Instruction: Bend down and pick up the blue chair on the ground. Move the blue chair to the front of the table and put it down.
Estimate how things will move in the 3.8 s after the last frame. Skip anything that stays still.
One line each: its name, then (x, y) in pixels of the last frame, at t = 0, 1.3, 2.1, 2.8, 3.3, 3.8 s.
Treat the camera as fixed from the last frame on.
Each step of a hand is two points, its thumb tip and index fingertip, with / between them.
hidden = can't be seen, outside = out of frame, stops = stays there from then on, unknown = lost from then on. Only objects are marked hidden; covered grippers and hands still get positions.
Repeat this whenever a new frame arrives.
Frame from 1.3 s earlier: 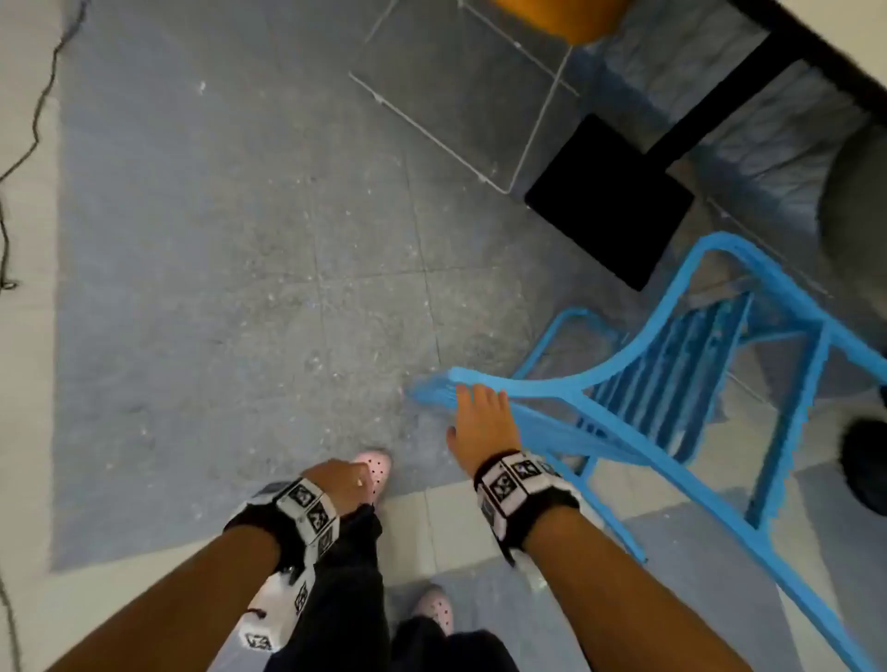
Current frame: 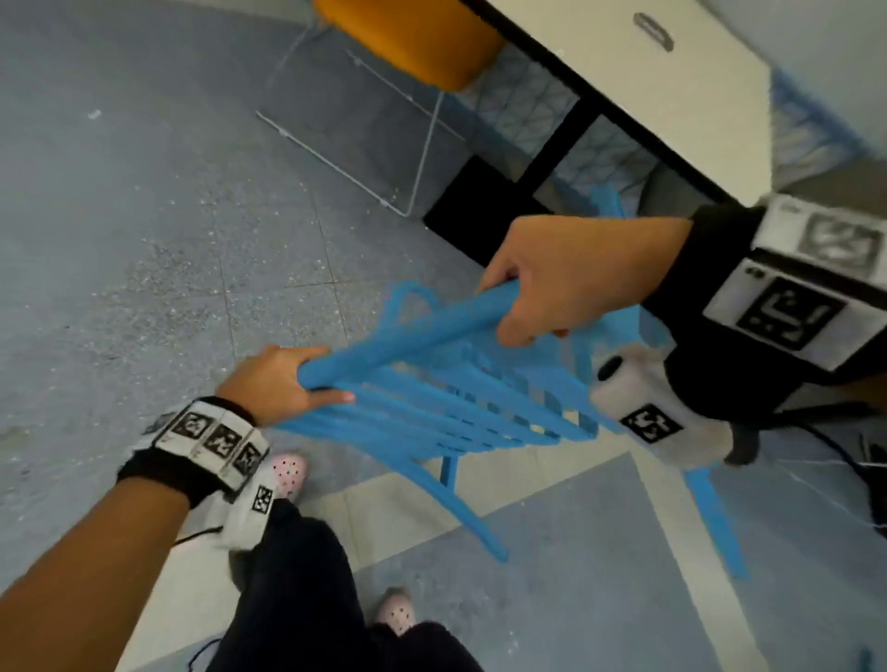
blue slatted armchair: (499, 381) (717, 665) (654, 609) (617, 372) (577, 228) (554, 225)
left hand: (357, 402)/(340, 382) (620, 666)/(580, 591) outside/(467, 656) (467, 454)/(492, 430) (443, 284)/(465, 249) (431, 273)/(446, 246)
right hand: (503, 332)/(502, 336) outside outside (668, 519)/(687, 507) (618, 340)/(626, 337) (597, 383)/(617, 370)

